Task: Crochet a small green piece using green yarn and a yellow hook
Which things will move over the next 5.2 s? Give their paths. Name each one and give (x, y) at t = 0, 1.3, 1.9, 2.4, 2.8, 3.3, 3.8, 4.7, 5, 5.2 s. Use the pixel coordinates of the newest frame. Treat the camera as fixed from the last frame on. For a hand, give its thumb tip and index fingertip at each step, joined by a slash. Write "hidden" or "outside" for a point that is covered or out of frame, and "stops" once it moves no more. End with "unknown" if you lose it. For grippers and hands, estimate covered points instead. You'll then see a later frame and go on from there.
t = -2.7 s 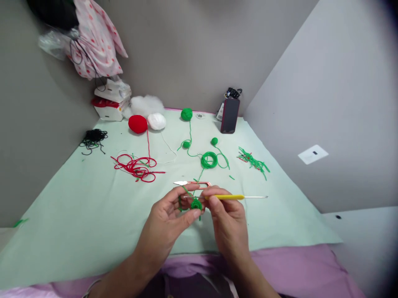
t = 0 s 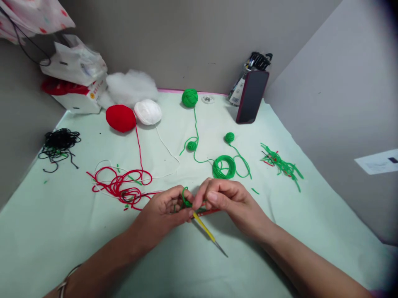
yellow-handled crochet hook: (204, 228) (204, 206) (206, 207) (208, 208) (222, 210) (213, 218) (205, 226) (210, 228) (206, 226) (207, 227)
small green crochet piece: (188, 204) (185, 196) (183, 213) (184, 201) (189, 201) (187, 197) (193, 199) (198, 208) (195, 206) (193, 206)
left hand: (200, 210)/(192, 209) (195, 199)/(186, 193) (196, 210)/(187, 220) (191, 201)/(184, 198) (196, 207)/(194, 211) (198, 205)/(181, 205) (191, 199)/(187, 200) (185, 201)/(191, 209) (181, 198)/(188, 206) (181, 198)/(188, 206)
right hand: (208, 191)/(209, 211) (206, 188)/(211, 205) (189, 206)/(202, 229) (203, 181)/(204, 199) (201, 202)/(195, 211) (199, 210)/(187, 213) (196, 194)/(194, 202) (192, 202)/(192, 204) (195, 203)/(194, 200) (195, 210)/(194, 202)

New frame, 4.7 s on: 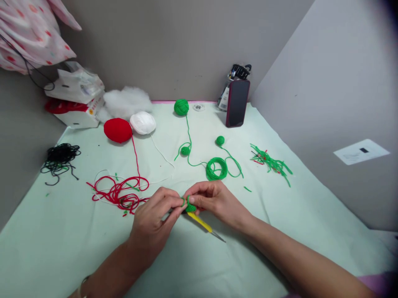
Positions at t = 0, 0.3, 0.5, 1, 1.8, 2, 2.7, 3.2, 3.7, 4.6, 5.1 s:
yellow-handled crochet hook: (201, 223) (198, 221) (198, 222) (200, 227) (200, 231) (204, 226) (205, 230) (203, 231) (182, 236) (179, 249) (179, 236)
small green crochet piece: (190, 206) (187, 204) (185, 204) (189, 209) (189, 204) (188, 202) (187, 205) (187, 203) (186, 203) (178, 202) (168, 197)
orange thread snips: (186, 212) (186, 212) (186, 212) (186, 212) (186, 212) (186, 212) (186, 212) (186, 212) (186, 212) (186, 212) (196, 211)
left hand: (178, 201)/(184, 207) (175, 198)/(181, 205) (175, 199)/(181, 205) (179, 203)/(185, 208) (185, 206)/(185, 209) (187, 202)/(187, 206) (189, 205)/(179, 205) (189, 205)/(182, 191) (189, 200)/(185, 186) (189, 212)/(183, 196) (179, 195)/(176, 188)
right hand: (183, 199)/(185, 202) (186, 200)/(186, 199) (185, 205)/(186, 201) (184, 203)/(187, 203) (191, 208)/(187, 208) (192, 204)/(193, 207) (190, 206)/(195, 208) (193, 203)/(195, 211) (191, 207)/(192, 219) (195, 204)/(192, 216) (193, 206)/(192, 200)

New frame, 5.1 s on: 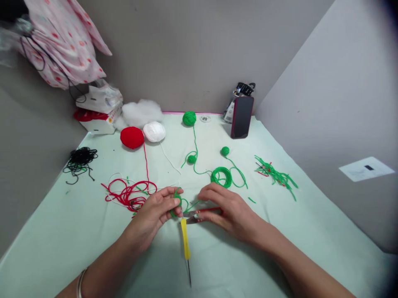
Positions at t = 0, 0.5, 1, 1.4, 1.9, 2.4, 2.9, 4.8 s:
yellow-handled crochet hook: (185, 238) (185, 234) (191, 237) (188, 238) (187, 256) (185, 266) (185, 272) (220, 212)
small green crochet piece: (177, 201) (175, 199) (180, 201) (177, 201) (175, 211) (178, 220) (172, 223) hidden
orange thread snips: (202, 216) (215, 193) (202, 202) (217, 223) (219, 264) stops
coil of green yarn: (221, 177) (221, 177) (221, 177) (221, 177) (236, 169) (243, 180) (239, 177) (239, 177)
left hand: (187, 200)/(183, 193) (182, 193)/(180, 190) (188, 197)/(184, 193) (185, 198)/(182, 194) (182, 209)/(181, 203) (185, 214)/(189, 208) (175, 205)/(180, 204) (196, 210)/(187, 222)
right hand: (199, 212)/(198, 205) (219, 191)/(213, 201) (193, 205)/(200, 218) (208, 246)/(205, 237) (247, 170)/(238, 169) (238, 167)/(242, 163) (179, 255)/(177, 259) (195, 217)/(190, 215)

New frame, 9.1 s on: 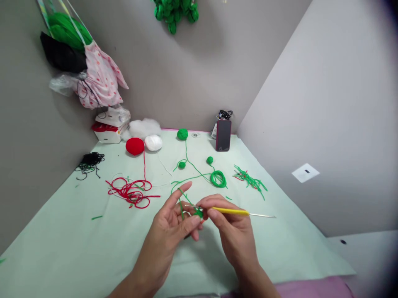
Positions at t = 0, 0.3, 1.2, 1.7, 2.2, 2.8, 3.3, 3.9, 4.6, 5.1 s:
yellow-handled crochet hook: (230, 211) (232, 203) (250, 225) (249, 261) (219, 273) (233, 218) (230, 211) (230, 202) (214, 263) (217, 250)
small green crochet piece: (198, 213) (199, 214) (197, 215) (196, 216) (200, 217) (194, 220) (194, 217) stops
left hand: (202, 211)/(189, 183) (198, 207)/(190, 185) (198, 210)/(187, 186) (196, 212)/(187, 190) (199, 211)/(192, 189) (197, 213)/(192, 191) (196, 208)/(192, 192) (194, 209)/(194, 197) (197, 212)/(194, 195) (197, 208)/(194, 194)
right hand: (209, 210)/(203, 208) (220, 201)/(210, 206) (224, 219)/(210, 221) (219, 238)/(201, 231) (200, 235)/(192, 226) (209, 214)/(200, 216) (210, 207)/(202, 210) (219, 202)/(209, 209) (201, 227)/(189, 221) (201, 221)/(189, 215)

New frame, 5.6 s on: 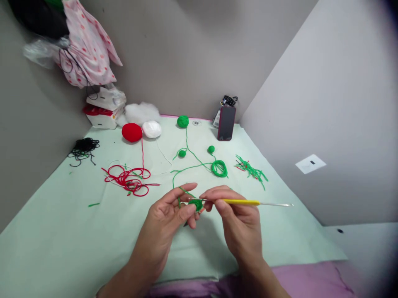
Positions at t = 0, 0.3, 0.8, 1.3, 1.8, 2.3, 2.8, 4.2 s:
yellow-handled crochet hook: (239, 202) (239, 195) (251, 244) (256, 229) (215, 261) (237, 221) (236, 206) (239, 237)
right hand: (215, 200)/(205, 200) (224, 194)/(211, 198) (218, 223)/(203, 218) (220, 218)/(208, 215) (202, 218)/(187, 215) (205, 211)/(195, 207) (212, 202)/(204, 202) (212, 215)/(199, 210)

